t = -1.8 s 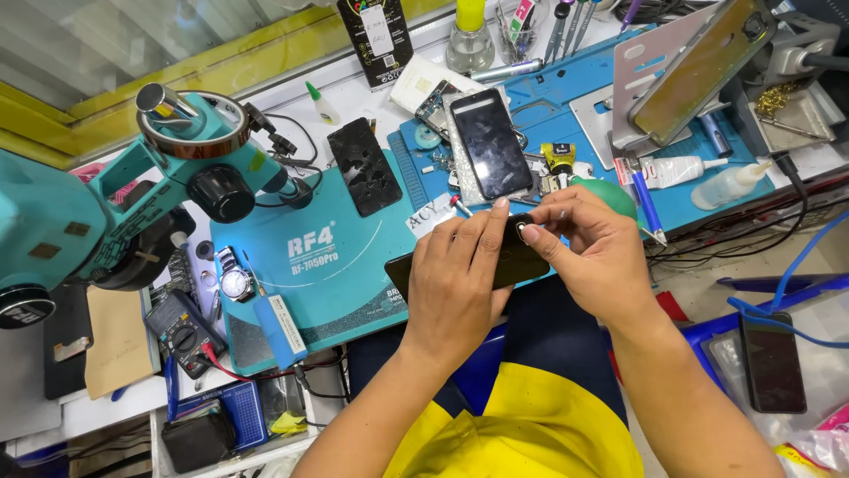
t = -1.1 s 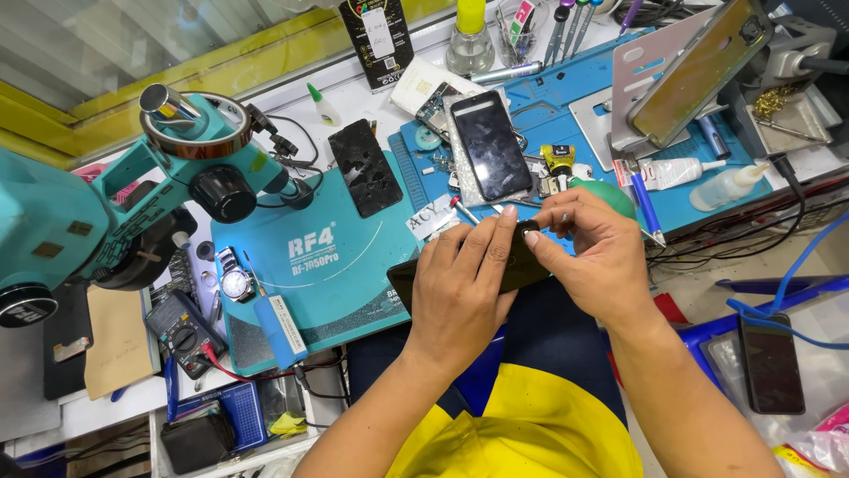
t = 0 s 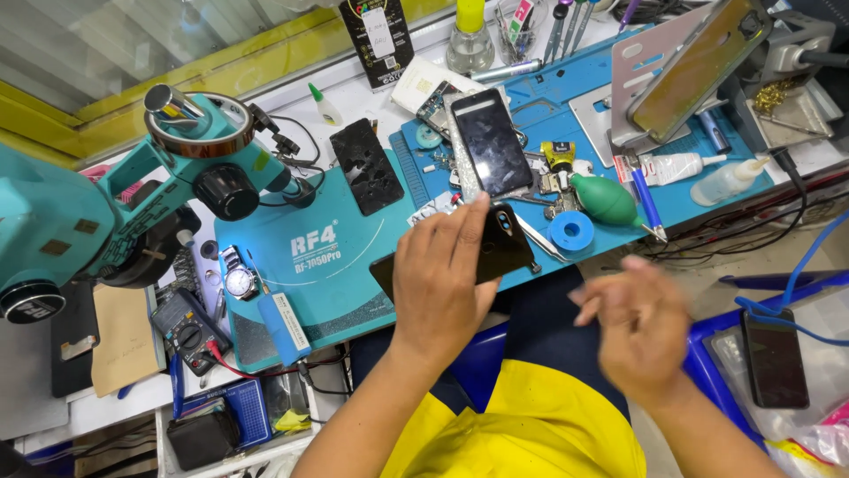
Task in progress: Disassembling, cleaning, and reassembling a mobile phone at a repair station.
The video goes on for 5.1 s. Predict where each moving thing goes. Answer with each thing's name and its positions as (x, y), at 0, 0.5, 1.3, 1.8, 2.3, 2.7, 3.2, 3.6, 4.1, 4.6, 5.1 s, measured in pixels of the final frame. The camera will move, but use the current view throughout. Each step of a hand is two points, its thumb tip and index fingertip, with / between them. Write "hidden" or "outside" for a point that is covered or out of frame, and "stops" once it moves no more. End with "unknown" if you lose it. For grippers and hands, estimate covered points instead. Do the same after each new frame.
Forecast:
black phone back cover: (452, 258) (448, 293) (457, 327) (485, 341) (501, 377) (510, 377) (510, 378) (456, 276) (469, 166) (470, 186) (470, 276)
green rubber air blower: (605, 200) (605, 200) (605, 200) (605, 200) (605, 200) (605, 200) (605, 200) (605, 200) (605, 200) (605, 200) (588, 190)
left hand: (495, 255)/(480, 197) (490, 298)/(475, 240) (500, 322)/(495, 279) (516, 335)/(530, 310) (539, 374)/(552, 357) (546, 390)/(556, 373) (549, 395)/(557, 375) (492, 273)/(497, 222) (514, 174)/(479, 86) (521, 193)/(490, 112) (465, 245)/(488, 197)
right hand: (605, 311)/(587, 289) (604, 353)/(609, 316) (607, 330)/(628, 303) (580, 405)/(572, 413) (572, 395)/(577, 394) (568, 389)/(563, 381) (572, 394)/(563, 381) (548, 383)/(546, 345) (518, 362)/(520, 327) (527, 361)/(538, 360) (590, 196)/(603, 167)

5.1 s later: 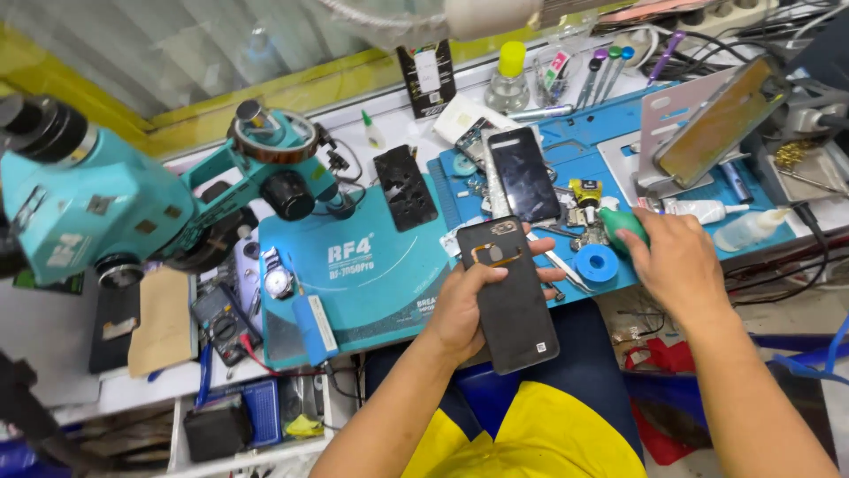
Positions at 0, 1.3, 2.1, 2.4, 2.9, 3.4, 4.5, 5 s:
black phone back cover: (508, 295) (523, 284) (487, 276) (508, 252) (486, 239) (453, 233) (518, 223) (560, 200)
green rubber air blower: (621, 230) (596, 295) (607, 225) (623, 240) stops
left hand: (507, 264)/(530, 224) (519, 271)/(532, 253) (462, 259)/(471, 245) (504, 272)/(485, 222) (497, 271)/(484, 209) (434, 238)/(488, 221) (520, 292)/(498, 217) (446, 283)/(459, 285)
right hand: (622, 235)/(635, 210) (726, 211)/(592, 271) (604, 207)/(599, 205) (528, 264)/(519, 236) (539, 299)/(527, 238) (511, 409)/(474, 287) (500, 315)/(513, 244) (580, 204)/(565, 211)

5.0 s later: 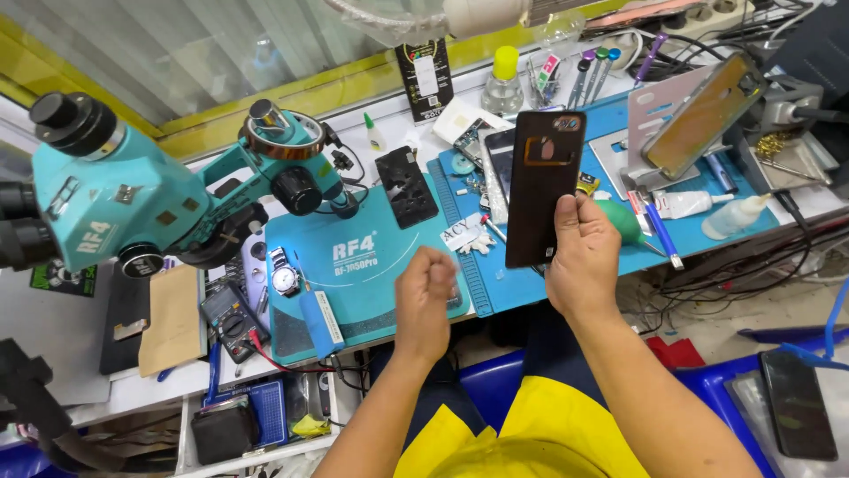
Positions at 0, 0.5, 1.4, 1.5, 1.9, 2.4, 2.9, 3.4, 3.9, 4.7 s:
black phone back cover: (544, 189) (450, 210) (490, 246) (484, 242) (460, 235) (456, 241) (462, 249) (443, 244) (446, 254) (397, 238)
left hand: (440, 270)/(453, 275) (453, 237)/(457, 226) (485, 265)/(484, 258) (482, 264)/(480, 258) (459, 256)/(460, 251) (452, 266)/(454, 260) (460, 269)/(465, 264) (446, 266)/(447, 262) (449, 278)/(449, 273) (399, 261)/(402, 244)
right hand: (562, 191)/(549, 200) (517, 237)/(552, 177) (523, 189)/(510, 215) (522, 190)/(508, 214) (497, 240)/(496, 219) (523, 213)/(520, 226) (484, 247)/(489, 197) (475, 279)/(474, 242) (491, 243)/(490, 227) (494, 190)/(528, 143)

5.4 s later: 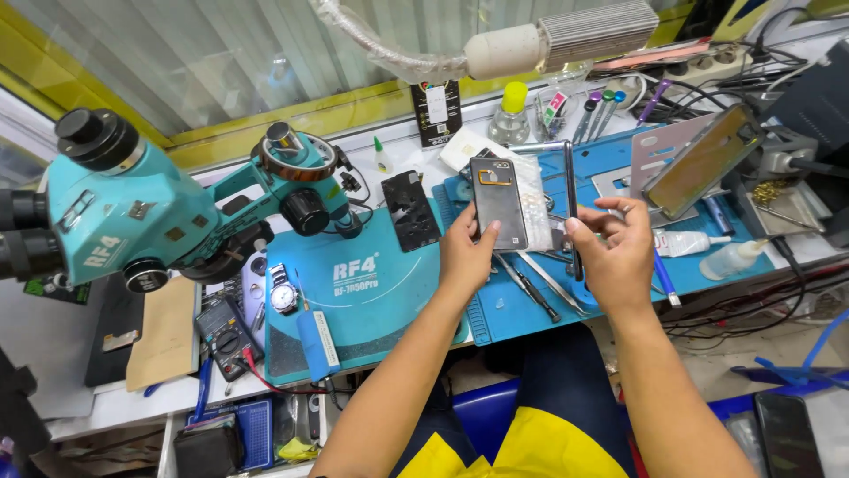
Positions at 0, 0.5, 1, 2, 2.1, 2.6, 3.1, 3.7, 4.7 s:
smartphone without back cover: (572, 210) (500, 248) (425, 287) (491, 312) (487, 313) (499, 313) (484, 299) (504, 265) (580, 131)
green rubber air blower: (613, 257) (613, 257) (596, 241) (549, 248) (565, 246) (558, 230) (564, 254) (720, 381) (691, 274)
left hand: (498, 222)/(473, 203) (505, 256)/(505, 242) (441, 283)/(451, 254) (498, 311)/(509, 285) (487, 303)/(505, 275) (497, 302)/(518, 281) (449, 285)/(512, 272) (521, 268)/(533, 236) (578, 179)/(587, 168)
right hand: (574, 221)/(601, 202) (556, 246)/(550, 293) (596, 254)/(597, 224) (648, 179)/(538, 245) (659, 174)/(558, 235) (669, 167)/(548, 216) (639, 168)/(554, 251) (726, 375)/(720, 361) (732, 246)/(681, 250)

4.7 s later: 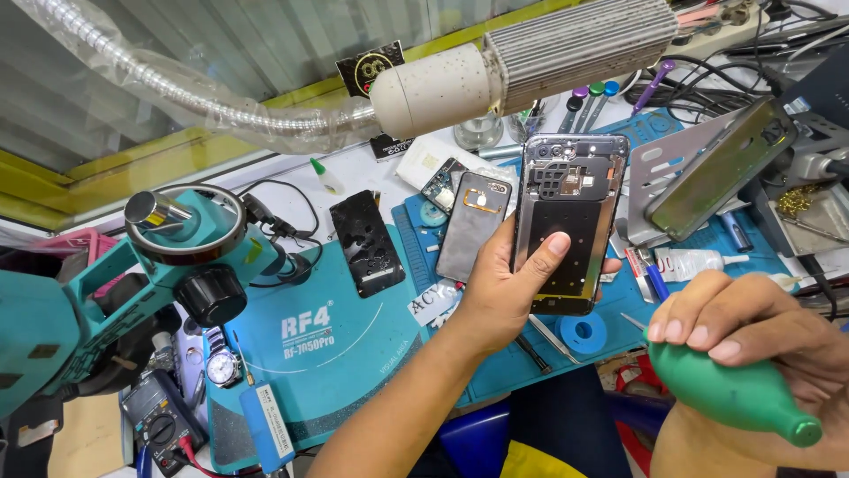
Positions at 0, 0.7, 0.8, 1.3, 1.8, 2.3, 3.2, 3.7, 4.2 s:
smartphone without back cover: (566, 223) (567, 339) (522, 340) (444, 400) (446, 379) (419, 382) (344, 415) (371, 374) (402, 338)
green rubber air blower: (727, 382) (797, 391) (777, 375) (605, 259) (636, 299) stops
left hand: (566, 239)/(577, 209) (536, 343)/(575, 306) (478, 346)/(550, 312) (449, 429)/(448, 344) (479, 416)/(420, 342) (457, 413)/(394, 353) (387, 413)/(234, 445) (386, 397)/(308, 337) (371, 373)/(318, 329)
right hand: (802, 385)/(715, 359) outside/(805, 369) outside/(790, 348) (597, 282)/(612, 237) (468, 371)/(467, 362) (486, 359)/(478, 363) (446, 400)/(441, 387) (426, 450)/(425, 412) (442, 419)/(429, 327)

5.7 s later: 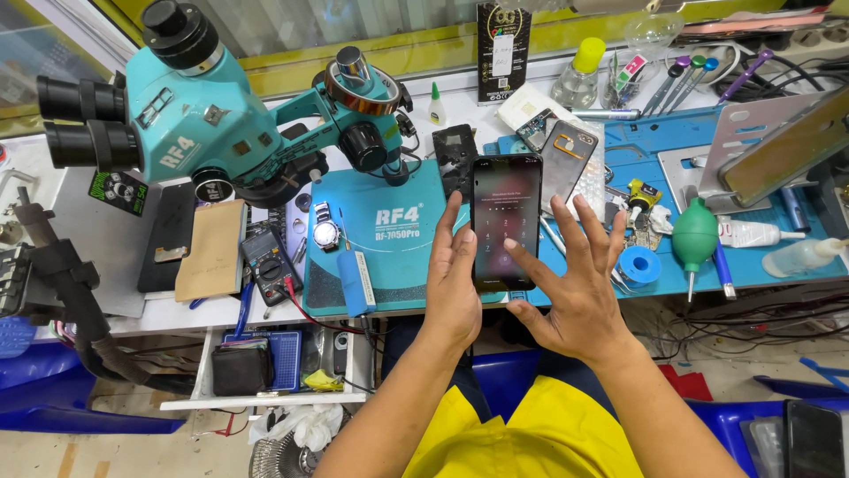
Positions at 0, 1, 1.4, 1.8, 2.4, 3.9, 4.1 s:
smartphone without back cover: (505, 223) (505, 208) (511, 205) (517, 208) (520, 208) (523, 212) (531, 216)
left hand: (465, 238)/(453, 201) (467, 226)/(473, 202) (472, 220)/(478, 195) (472, 219)/(484, 194) (482, 225)/(487, 197) (485, 229)/(491, 204) (492, 229)/(499, 203)
right hand: (504, 306)/(505, 247) (608, 263)/(611, 305) (606, 268)/(609, 236) (537, 295)/(528, 254) (553, 298)/(555, 245) (552, 301)/(557, 240) (509, 333)/(505, 272)

